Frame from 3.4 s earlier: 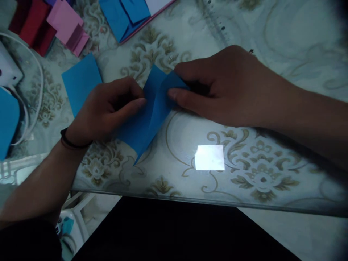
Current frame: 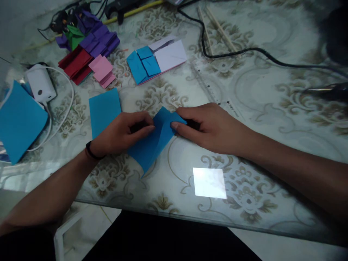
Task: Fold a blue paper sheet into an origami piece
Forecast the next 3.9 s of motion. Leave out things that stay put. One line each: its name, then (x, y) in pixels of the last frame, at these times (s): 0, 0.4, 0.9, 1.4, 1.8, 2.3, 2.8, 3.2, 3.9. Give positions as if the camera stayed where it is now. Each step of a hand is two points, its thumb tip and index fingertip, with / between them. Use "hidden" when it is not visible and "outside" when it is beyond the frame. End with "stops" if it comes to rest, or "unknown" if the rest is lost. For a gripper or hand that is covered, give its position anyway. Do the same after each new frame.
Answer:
partly folded blue paper sheet: (156, 138) (156, 138) (155, 139) (155, 139) (154, 141) (152, 143) (151, 142) (151, 141) (148, 135)
left hand: (156, 128)/(151, 132) (156, 128)/(151, 133) (156, 129)/(150, 133) (155, 129)/(150, 133) (155, 128)/(150, 133) (154, 127)/(148, 133) (154, 128)/(148, 134) (154, 129)/(149, 135) (152, 120)/(147, 127)
right hand: (171, 126)/(188, 131) (171, 126)/(189, 131) (170, 126)/(180, 134) (169, 125)/(179, 134) (170, 125)/(180, 134) (168, 124)/(182, 132) (167, 124)/(180, 132) stops

